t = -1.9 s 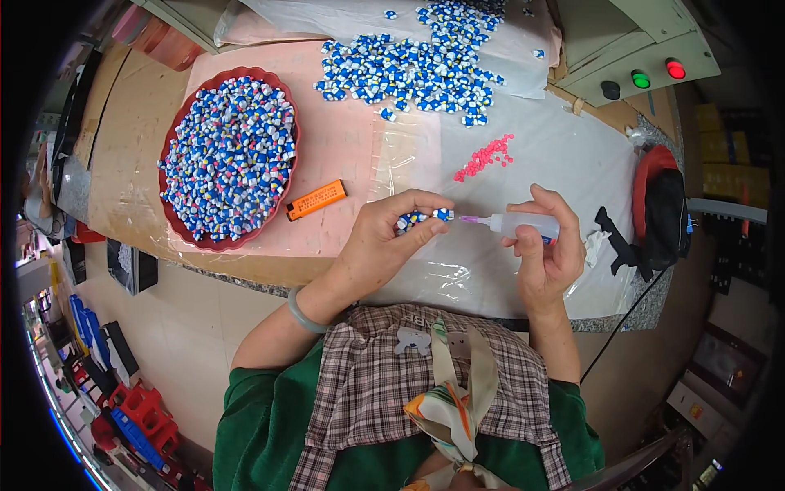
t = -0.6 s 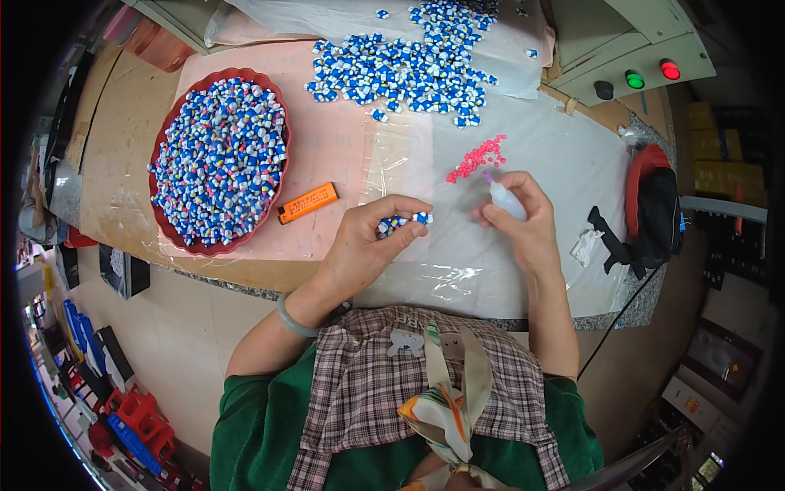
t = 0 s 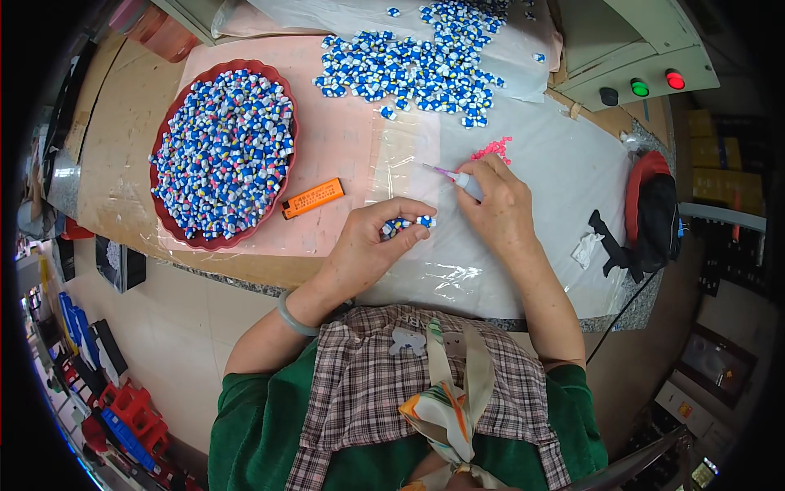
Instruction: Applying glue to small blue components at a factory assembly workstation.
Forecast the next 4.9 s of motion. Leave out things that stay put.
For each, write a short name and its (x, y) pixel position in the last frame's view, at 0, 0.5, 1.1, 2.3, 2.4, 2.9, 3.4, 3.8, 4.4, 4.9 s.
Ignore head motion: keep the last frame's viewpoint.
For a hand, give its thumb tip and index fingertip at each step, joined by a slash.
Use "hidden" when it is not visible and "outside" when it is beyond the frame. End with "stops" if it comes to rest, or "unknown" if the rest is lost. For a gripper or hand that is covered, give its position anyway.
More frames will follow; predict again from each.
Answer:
small glue bottle with purple nozzle: (469, 185) (501, 204) (482, 223) (495, 217) (496, 218) (517, 214) (520, 221) (515, 232) (504, 237) (529, 209)
left hand: (421, 234)/(428, 217) (430, 230)/(435, 212) (433, 236)/(444, 216) (387, 116)/(383, 103) (387, 119)/(382, 107) (433, 221)/(435, 208) (439, 223)/(451, 206) (440, 226)/(450, 208) (438, 226)/(450, 207) (431, 224)/(444, 207)
right hand: (464, 185)/(468, 170) (472, 208)/(477, 209) (448, 229)/(458, 214) (466, 214)/(469, 209) (467, 216)/(470, 211) (511, 216)/(512, 199) (506, 223)/(524, 190) (509, 232)/(528, 195) (492, 239)/(516, 203) (526, 210)/(531, 191)

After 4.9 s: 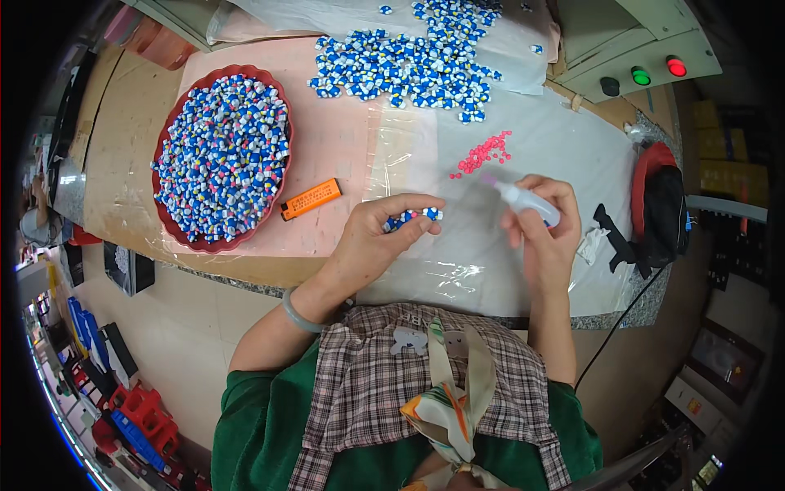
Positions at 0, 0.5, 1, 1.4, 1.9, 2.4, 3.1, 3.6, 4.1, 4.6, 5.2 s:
small glue bottle with purple nozzle: (529, 204) (476, 187) (469, 180) (488, 195) (476, 203) (492, 196) (461, 205) (438, 201) (476, 209) (467, 211) (470, 217)
handful of blue and white components: (412, 217) (407, 223) (402, 222) (406, 216) (413, 214) (408, 206) (372, 203) (357, 232) (396, 221) (410, 223) (420, 226)
left hand: (429, 221)/(442, 204) (422, 229)/(436, 212) (417, 223)/(432, 207) (422, 216)/(435, 199) (427, 217)/(437, 198) (424, 210)/(435, 193) (387, 204)/(398, 185) (371, 230)/(381, 210) (410, 223)/(421, 202) (415, 226)/(426, 205) (408, 229)/(424, 208)
right hand: (525, 205)/(531, 185) (464, 187)/(469, 175) (465, 182)/(463, 166) (457, 207)/(458, 203) (446, 210)/(445, 208) (464, 202)/(463, 198) (444, 204)/(448, 191) (431, 202)/(429, 188) (440, 218)/(451, 209) (430, 219)/(444, 211) (436, 226)/(447, 203)

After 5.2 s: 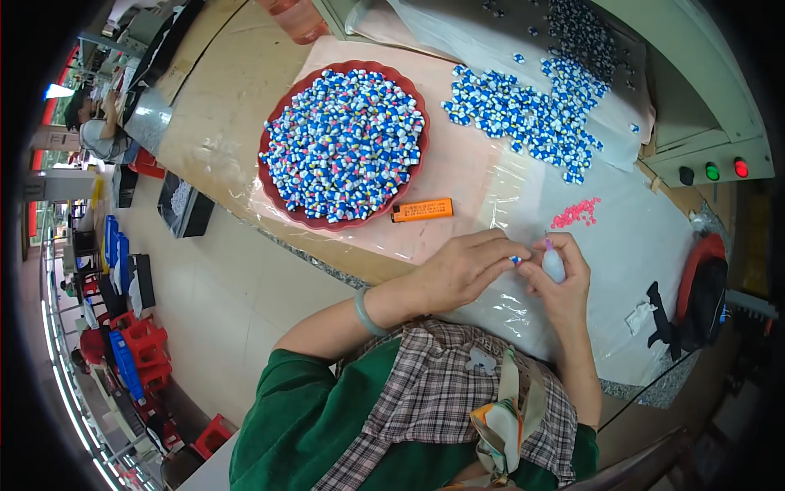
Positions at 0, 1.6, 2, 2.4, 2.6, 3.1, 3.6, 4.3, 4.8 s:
small glue bottle with purple nozzle: (553, 264) (592, 266) (592, 266) (592, 266) (598, 266) (613, 267) (603, 287) (589, 288) (609, 264)
handful of blue and white components: hidden hidden hidden hidden hidden (535, 246) (533, 262) (532, 265) (524, 260)
small pile of blue and white components: hidden (524, 180) (527, 191) (491, 176) (496, 179) (509, 186) stops
left hand: (504, 260)/(523, 245) (513, 186)/(525, 178) (514, 192)/(528, 190) (544, 196)/(559, 192) (540, 200)/(550, 199) (527, 251)/(538, 238) (527, 272)/(534, 256) (527, 273)/(536, 255) (519, 267)/(526, 251)
right hand: (523, 264)/(538, 247) (572, 256)/(574, 255) unknown

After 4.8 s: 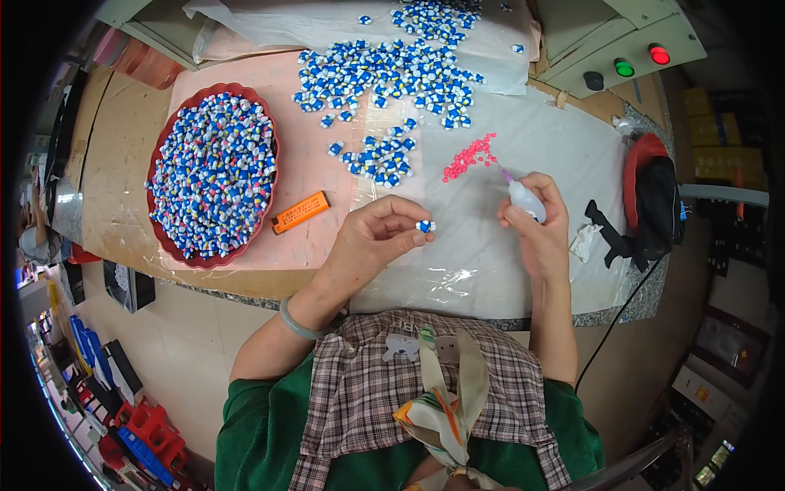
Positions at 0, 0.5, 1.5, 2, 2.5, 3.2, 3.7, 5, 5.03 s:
small glue bottle with purple nozzle: (526, 201) (507, 147) (486, 213) (501, 215) (483, 217) (511, 205) (491, 214) (470, 230) (473, 230)
handful of blue and white components: (424, 227) (423, 233) (398, 225) (398, 224) (394, 225) (396, 225) (400, 227) (427, 238) (427, 238)
left hand: (421, 237)/(425, 217) (420, 241)/(423, 224) (394, 233)/(399, 217) (391, 232)/(397, 213) (389, 232)/(393, 214) (391, 233)/(396, 216) (395, 235)/(400, 215) (421, 244)/(427, 228) (422, 244)/(427, 228)
right hand: (508, 203)/(519, 185) (475, 148)/(474, 138) (481, 217)/(480, 202) (484, 215)/(486, 203) (483, 221)/(478, 206) (496, 204)/(499, 193) (486, 218)/(483, 205) (436, 235)/(445, 229) (437, 235)/(446, 229)

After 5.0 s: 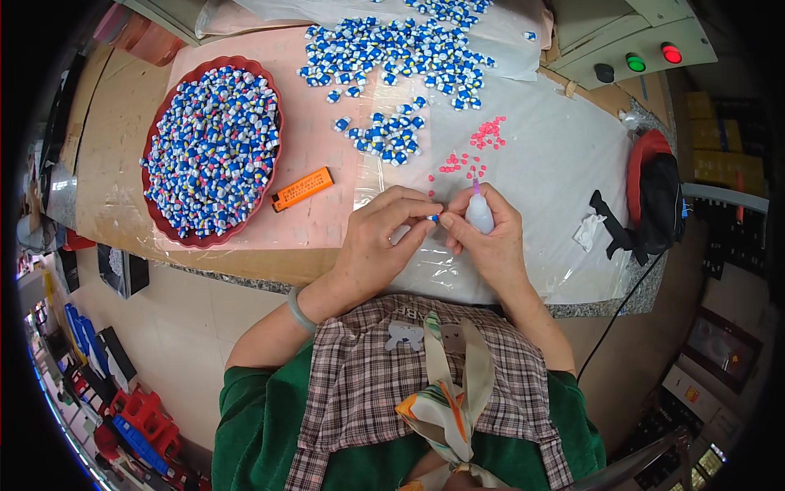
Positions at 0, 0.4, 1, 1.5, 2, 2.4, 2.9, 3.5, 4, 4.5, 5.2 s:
small glue bottle with purple nozzle: (480, 212) (475, 210) (488, 210) (493, 207) (523, 203) (515, 223) (502, 227) (514, 208) (457, 211) (446, 205) (442, 211)
handful of blue and white components: (433, 218) (433, 221) hidden hidden (418, 210) (420, 214) (420, 216) (404, 208) (375, 224) (386, 239) (386, 241)
left hand: (427, 225)/(434, 208) (425, 224)/(434, 209) (402, 173)/(405, 154) (389, 174)/(390, 166) (422, 219)/(431, 203) (424, 224)/(429, 208) (424, 226)/(429, 209) (410, 220)/(415, 202) (379, 233)/(385, 215) (388, 250)/(396, 234) (388, 251)/(396, 235)
right hand: (443, 216)/(452, 210) (439, 218)/(451, 206) (458, 212)/(461, 201) (487, 210)/(487, 187) (512, 202)/(521, 176) (516, 224)/(530, 179) (495, 230)/(516, 182) (514, 206)/(516, 192) (441, 209)/(451, 196) (437, 209)/(436, 187) (437, 218)/(437, 198)

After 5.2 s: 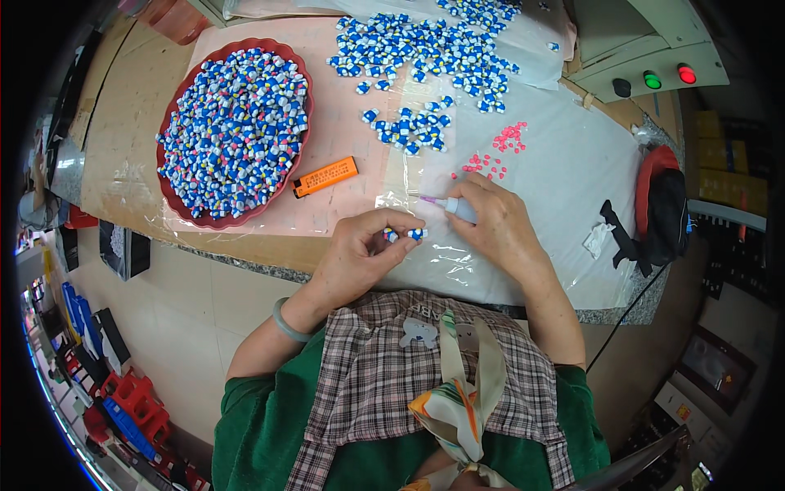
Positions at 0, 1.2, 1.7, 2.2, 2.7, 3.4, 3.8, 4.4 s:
small glue bottle with purple nozzle: (461, 209) (475, 221) (474, 215) (508, 205) (516, 206) (542, 202) (531, 218) (519, 226)
handful of blue and white components: (405, 234) (430, 226) (426, 218) (429, 187) (432, 155) (433, 203) (430, 208) (431, 211)
left hand: (407, 244)/(415, 229) (432, 232)/(443, 215) (433, 224)/(440, 205) (431, 152)/(439, 144) (437, 165)/(442, 156) (443, 213)/(453, 196) (441, 218)/(452, 202) (440, 222)/(451, 204)
right hand: (456, 216)/(458, 196) (446, 227)/(459, 210) (445, 223)/(456, 199) (478, 204)/(488, 200) (493, 205)/(499, 196) (545, 196)/(542, 178) (531, 218)/(545, 184) (503, 230)/(532, 193)

